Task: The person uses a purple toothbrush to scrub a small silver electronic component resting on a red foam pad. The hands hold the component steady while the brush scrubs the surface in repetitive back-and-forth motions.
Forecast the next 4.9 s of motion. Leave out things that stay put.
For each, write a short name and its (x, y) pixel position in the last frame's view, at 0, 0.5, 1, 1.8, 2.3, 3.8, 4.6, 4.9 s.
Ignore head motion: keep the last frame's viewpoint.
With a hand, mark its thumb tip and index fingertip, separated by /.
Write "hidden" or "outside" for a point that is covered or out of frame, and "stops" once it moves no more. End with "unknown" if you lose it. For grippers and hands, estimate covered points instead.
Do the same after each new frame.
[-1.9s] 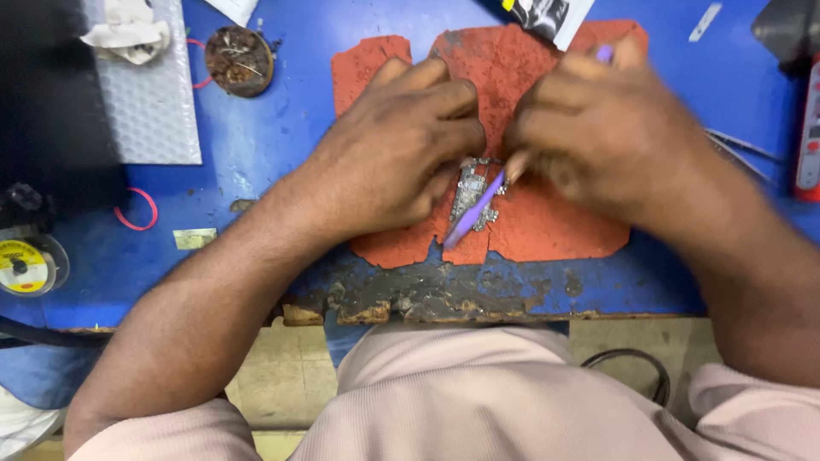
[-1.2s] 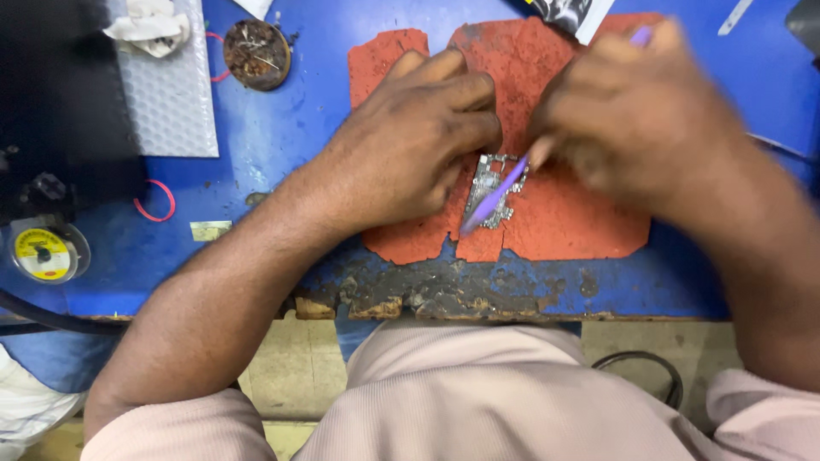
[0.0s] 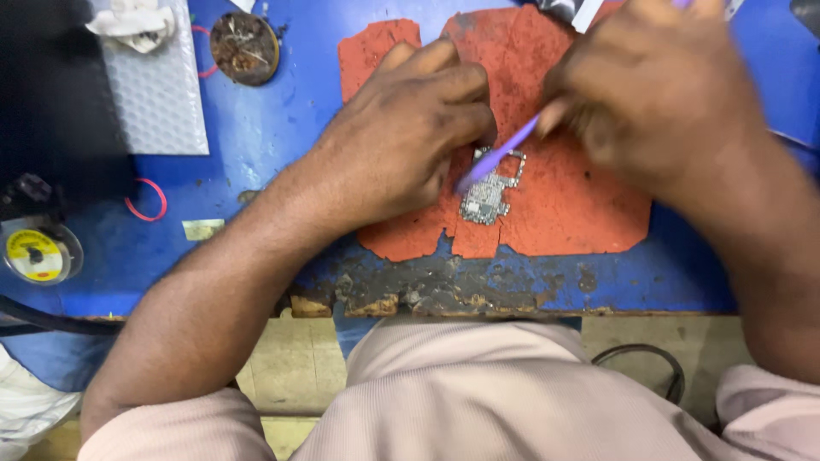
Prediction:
purple toothbrush: (507, 146) (515, 162) (526, 150) (511, 194) (539, 150) (499, 195) (521, 160) (503, 176)
right hand: (554, 111)/(566, 100) (567, 126)/(565, 111) (573, 116)/(571, 97) (557, 161)/(563, 146) (575, 114)/(590, 89) (547, 161)/(553, 145) (557, 131)/(568, 105) (547, 138)/(561, 120)

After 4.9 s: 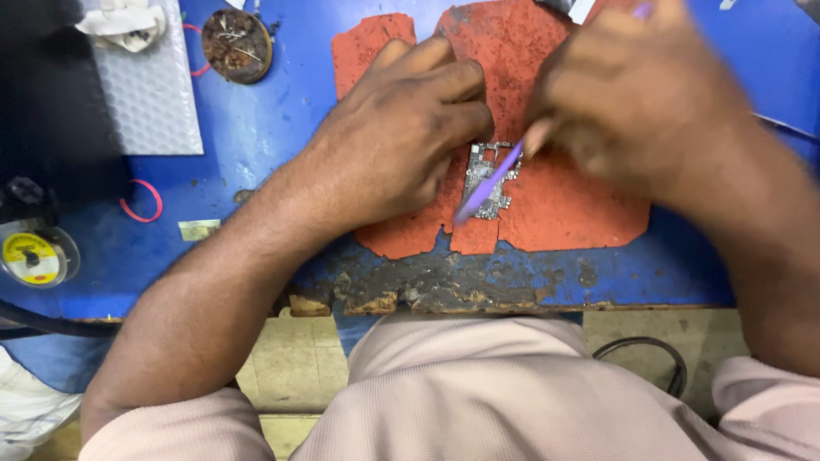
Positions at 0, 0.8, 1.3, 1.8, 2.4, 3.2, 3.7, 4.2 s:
purple toothbrush: (501, 170) (551, 134) (543, 118) (527, 144) (492, 165) (513, 149) (524, 131) (505, 158)
small silver circuit board: (491, 181) (487, 181) (491, 144) (492, 154) (491, 167) stops
left hand: (451, 149)/(480, 138) (455, 230)/(497, 137) (483, 214)/(464, 101) (448, 159)/(487, 114) (432, 172)/(481, 135) (436, 168)/(486, 133) (434, 165)/(484, 137) (442, 170)/(489, 138)
right hand: (544, 131)/(559, 112) (583, 96)/(616, 64) (592, 79)/(611, 52) (564, 115)/(576, 88) (545, 117)/(566, 102) (549, 110)/(578, 91) (560, 92)/(587, 80) (545, 124)/(564, 97)

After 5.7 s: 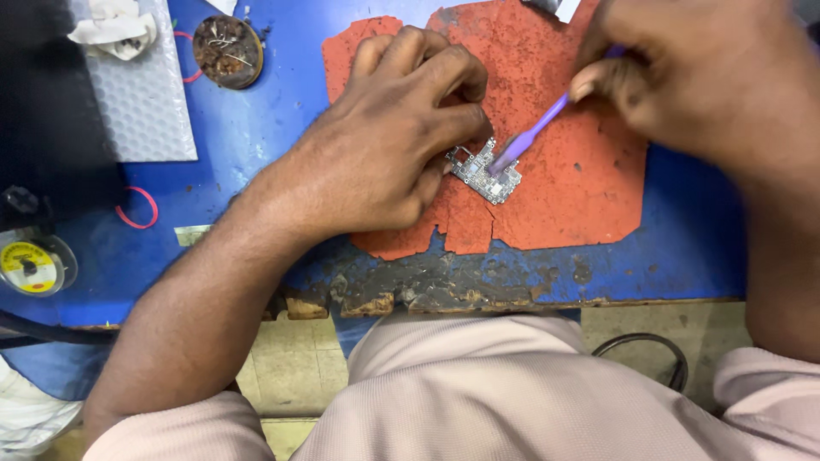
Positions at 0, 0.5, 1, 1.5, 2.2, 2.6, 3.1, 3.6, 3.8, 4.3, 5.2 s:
purple toothbrush: (541, 124) (514, 169) (545, 139) (525, 173) (531, 146) (546, 130) (523, 148) (525, 147) (509, 152) (516, 137) (497, 158)
right hand: (563, 82)/(584, 52) (555, 136)/(579, 104) (565, 93)/(584, 64) (568, 136)/(587, 103) (574, 104)/(589, 85) (588, 61)/(589, 60) (566, 98)/(574, 84) (567, 95)/(575, 87) (554, 104)/(567, 95) (558, 96)/(576, 74) (548, 108)/(571, 90)

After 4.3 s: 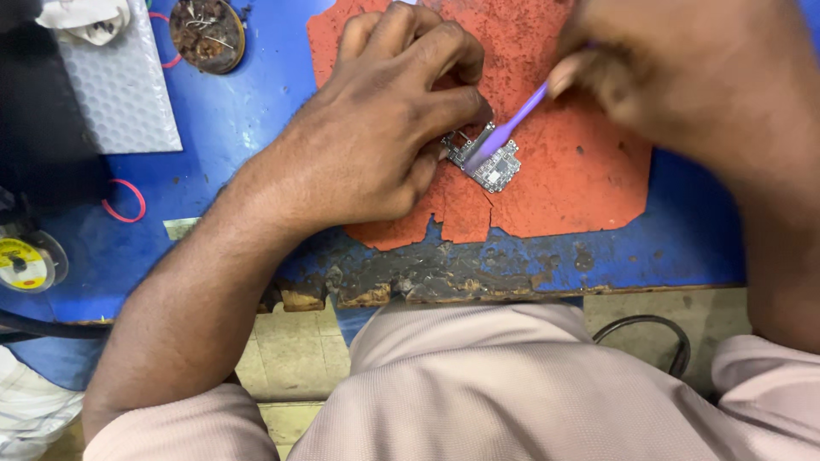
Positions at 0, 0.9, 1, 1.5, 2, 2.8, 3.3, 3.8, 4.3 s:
purple toothbrush: (515, 122) (495, 145) (509, 131) (505, 126) (507, 131) (521, 117) (513, 136) (524, 128) (522, 141)
right hand: (559, 77)/(578, 53) (549, 91)/(572, 70) (559, 85)/(576, 63) (546, 78)/(572, 60) (548, 91)/(572, 67) (561, 72)/(577, 55) (562, 92)/(576, 72) (558, 86)/(578, 65) (577, 92)/(577, 72)

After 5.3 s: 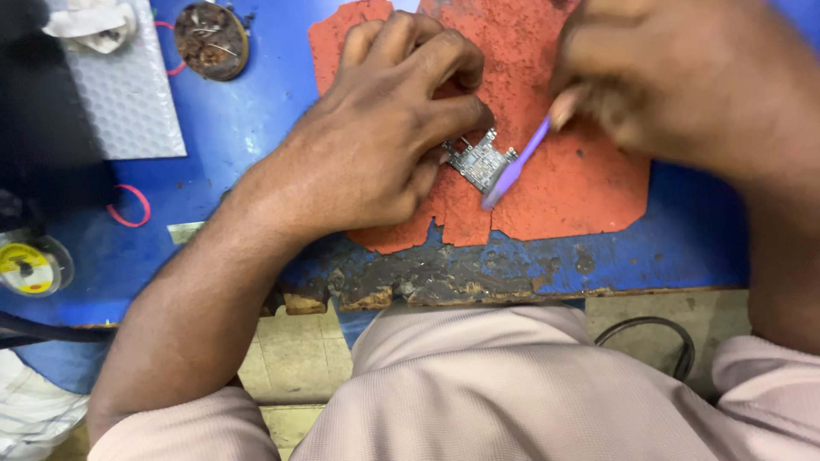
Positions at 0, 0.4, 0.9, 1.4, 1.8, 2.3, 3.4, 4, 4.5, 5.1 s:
purple toothbrush: (527, 154) (556, 128) (518, 163) (522, 157) (537, 157) (547, 131) (520, 156) (533, 123) (504, 161) (509, 148)
small silver circuit board: (480, 163) (485, 162) (485, 163) (488, 152) (497, 157) (499, 169) (510, 166) stops
left hand: (422, 161)/(477, 128) (429, 156)/(479, 127) (429, 159)/(484, 126) (458, 129)/(494, 95) (470, 185)/(514, 118) (462, 174)/(539, 104) (459, 176)/(545, 83) (441, 157)/(518, 100) (439, 167)/(512, 108) (453, 156)/(521, 105)
right hand: (575, 111)/(580, 83) (581, 68)/(590, 56) (564, 118)/(582, 96) (560, 126)/(565, 94) (566, 120)/(592, 78) (577, 79)/(600, 63) (571, 105)/(588, 82) (574, 55)/(601, 47) (548, 104)/(586, 80) (549, 100)/(572, 81)

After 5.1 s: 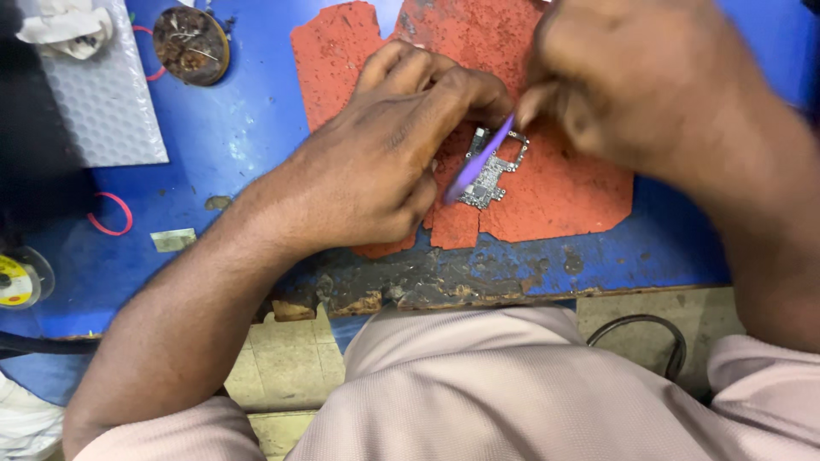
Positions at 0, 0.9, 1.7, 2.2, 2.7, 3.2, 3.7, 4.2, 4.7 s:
purple toothbrush: (489, 150) (517, 113) (503, 148) (507, 154) (520, 135) (493, 171) (517, 119) (486, 160) (521, 111)
left hand: (432, 160)/(497, 107) (423, 161)/(513, 83) (433, 159)/(504, 103) (427, 155)/(492, 108) (429, 160)/(494, 115) (436, 158)/(496, 125) (430, 156)/(495, 114) (434, 162)/(494, 119) (427, 156)/(497, 110)
right hand: (527, 101)/(549, 81) (552, 60)/(579, 39) (544, 101)/(568, 80) (544, 114)/(580, 83) (558, 84)/(574, 62) (530, 128)/(566, 96) (549, 56)/(577, 35) (530, 113)/(566, 86) (556, 51)/(583, 40)

